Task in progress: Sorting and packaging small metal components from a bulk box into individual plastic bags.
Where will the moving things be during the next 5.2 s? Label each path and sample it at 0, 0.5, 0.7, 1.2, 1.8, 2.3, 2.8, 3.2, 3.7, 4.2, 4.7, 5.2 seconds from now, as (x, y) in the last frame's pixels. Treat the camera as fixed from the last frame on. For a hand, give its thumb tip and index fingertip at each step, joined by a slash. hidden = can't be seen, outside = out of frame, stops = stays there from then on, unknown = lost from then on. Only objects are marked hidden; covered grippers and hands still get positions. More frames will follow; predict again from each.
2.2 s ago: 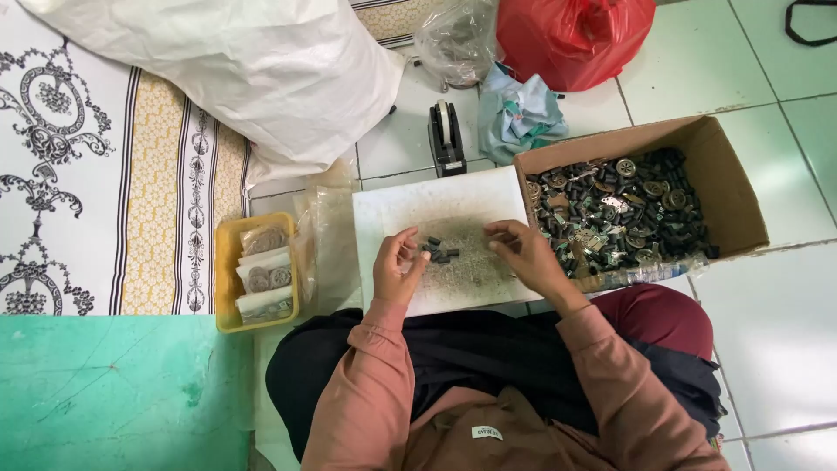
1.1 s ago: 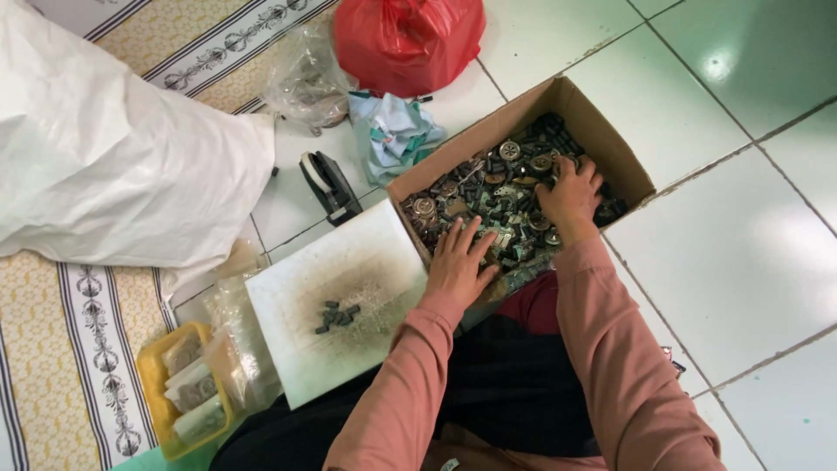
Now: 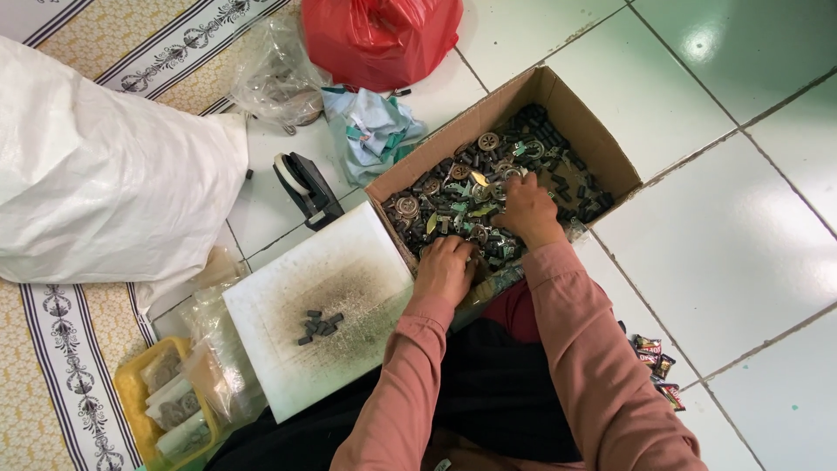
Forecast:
handful of small black parts: hidden (456, 234) (452, 231) (439, 238) (429, 239) (426, 237) (420, 239) (425, 232) (431, 223) (436, 215) (434, 219) hidden
left hand: (474, 261)/(470, 250) (457, 244)/(447, 206) (458, 241)/(443, 205) (442, 235)/(448, 218) (443, 229)/(441, 213) (436, 230)/(435, 217) (435, 228)/(428, 217) (446, 251)/(454, 235) (477, 258)/(475, 254) (430, 216)/(432, 196) (435, 218)/(431, 198) (467, 247)/(454, 237)
right hand: (493, 222)/(515, 188) (477, 239)/(466, 226) (466, 221)/(453, 214) (473, 212)/(464, 202) (457, 204)/(456, 194) (454, 221)/(454, 215) (464, 174)/(453, 173) (463, 220)/(464, 202) (480, 172)/(478, 175) (473, 200)/(474, 196) (460, 204)/(460, 198) (464, 228)/(469, 219)

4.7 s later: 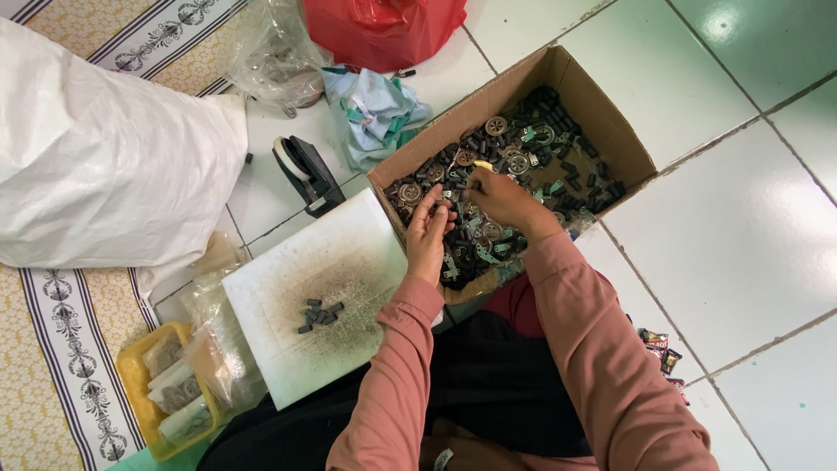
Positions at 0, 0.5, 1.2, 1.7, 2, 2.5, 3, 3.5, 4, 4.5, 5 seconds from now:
handful of small black parts: (441, 209) hidden hidden (455, 232) (340, 308) hidden hidden hidden hidden hidden hidden
small black cylindrical part: hidden hidden hidden hidden hidden hidden (313, 221) (313, 221) (313, 221) (309, 241) (302, 267)
left hand: (442, 208)/(438, 187) (473, 238)/(460, 227) (473, 226)/(468, 230) (454, 221)/(466, 214) (351, 302)/(355, 285) (302, 317)/(298, 291) (335, 323)/(289, 290) (352, 331)/(299, 285) (360, 337)/(307, 285) (360, 337)/(300, 279) (349, 333)/(308, 278)
right hand: (468, 193)/(468, 187) (471, 218)/(476, 209) (485, 157)/(476, 165) (483, 160)/(477, 156) (469, 179)/(461, 179) (319, 317)/(303, 302) (323, 311)/(296, 288) (301, 244)/(288, 244) (295, 215)/(283, 211) (320, 200)/(328, 200) (304, 275)/(299, 263)

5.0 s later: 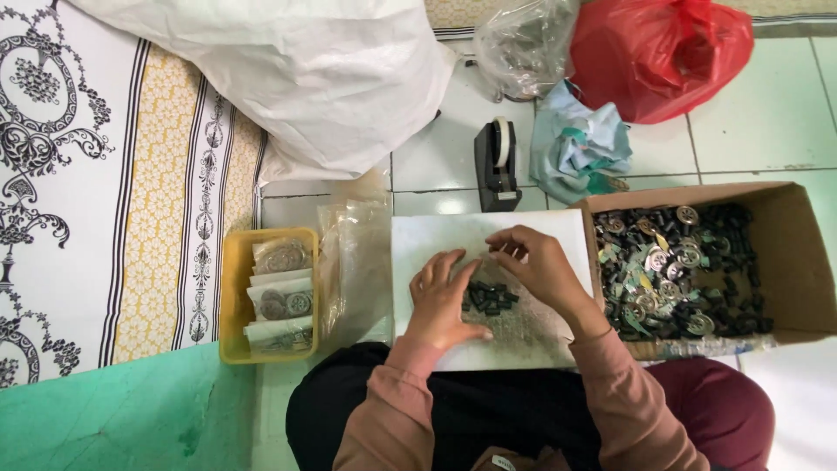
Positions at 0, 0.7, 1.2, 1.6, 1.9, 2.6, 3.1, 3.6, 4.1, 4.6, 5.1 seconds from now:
left hand: (491, 333)/(479, 258) (466, 299)/(456, 262) (495, 319)/(486, 286) (620, 328)/(618, 311) (605, 315)/(598, 316) (602, 311)/(597, 322) (601, 311)/(597, 322) (614, 313)/(610, 312) (612, 311)/(606, 315) (612, 309)/(610, 312) (606, 308)/(605, 312)
right hand: (496, 257)/(492, 242) (518, 284)/(511, 279) (587, 300)/(585, 285) (613, 291)/(609, 264) (604, 292)/(596, 254) (594, 263)/(590, 254) (620, 255)/(617, 251) (658, 253)/(653, 251) (661, 269)/(651, 262) (646, 268)/(637, 259) (631, 267)/(623, 259)

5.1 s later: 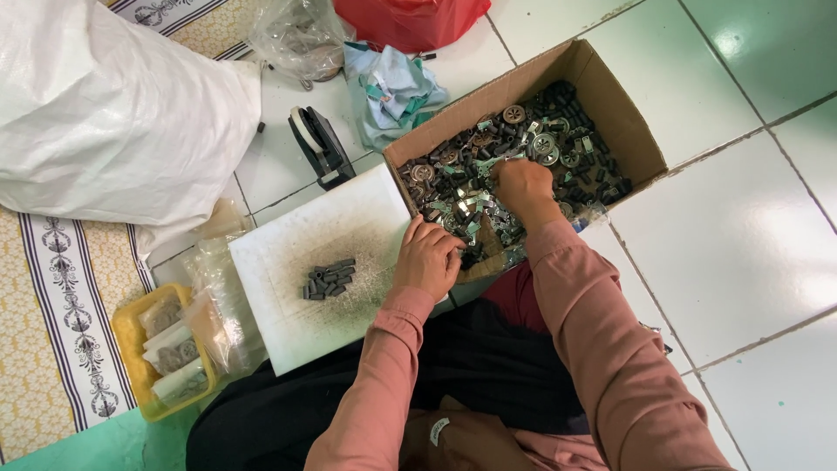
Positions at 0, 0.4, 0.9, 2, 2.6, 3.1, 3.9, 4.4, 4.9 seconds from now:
right hand: (504, 186)/(496, 182) (514, 182)/(516, 184) (499, 172)/(498, 171) (489, 199)/(488, 189) (493, 173)/(497, 171) (506, 203)/(502, 196) (496, 182)/(495, 180) (488, 199)/(486, 196) (492, 213)/(492, 204)

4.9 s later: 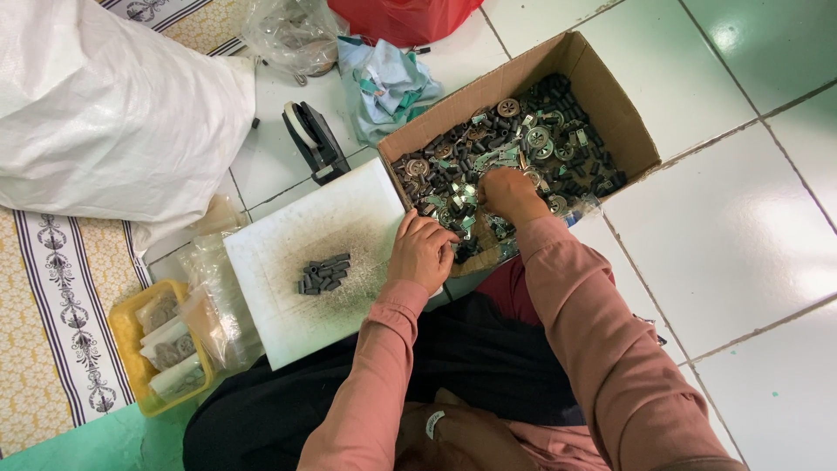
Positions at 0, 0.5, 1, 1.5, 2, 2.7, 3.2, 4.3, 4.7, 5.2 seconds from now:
pile of small black parts: (323, 275) (323, 275) (323, 275) (323, 275) (323, 275) (345, 266) (348, 267) (340, 271) stops
left hand: (446, 240)/(454, 243) (446, 239)/(455, 242) (449, 239)/(453, 239) (446, 241)/(449, 245) (338, 298)/(333, 272) (340, 290)/(307, 254) (356, 290)/(322, 253) (356, 296)/(316, 249) (359, 292)/(321, 244) (318, 274)/(300, 247)
right hand: (488, 210)/(488, 201) (501, 184)/(505, 185) (502, 178)/(506, 183) (507, 178)/(510, 186) (464, 208)/(473, 201) (347, 279)/(348, 271) (341, 268)/(326, 256) (329, 268)/(311, 266) (311, 293)/(295, 294) (320, 274)/(305, 266)

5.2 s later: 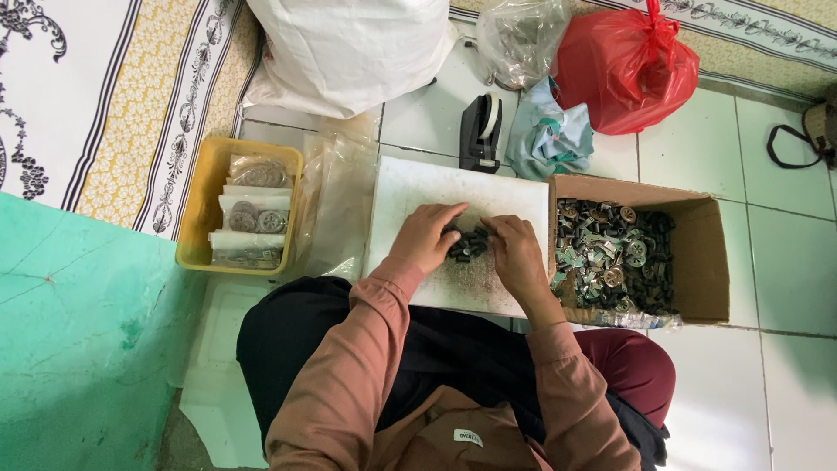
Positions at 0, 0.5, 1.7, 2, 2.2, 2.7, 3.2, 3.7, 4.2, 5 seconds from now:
left hand: (459, 232)/(466, 201) (462, 232)/(461, 230) (444, 245)/(450, 218) (453, 224)/(453, 213) (464, 260)/(455, 213) (459, 252)/(450, 218) (454, 229)/(453, 222) (439, 242)/(438, 219) (442, 237)/(446, 215) (430, 259)/(439, 213)
right hand: (492, 236)/(483, 220) (488, 239)/(479, 230) (482, 248)/(480, 230) (469, 238)/(470, 225) (474, 233)/(469, 224) (474, 234)/(474, 226) (482, 235)/(479, 225) (474, 230)/(471, 220) (475, 224)/(466, 218) (469, 230)/(470, 224)

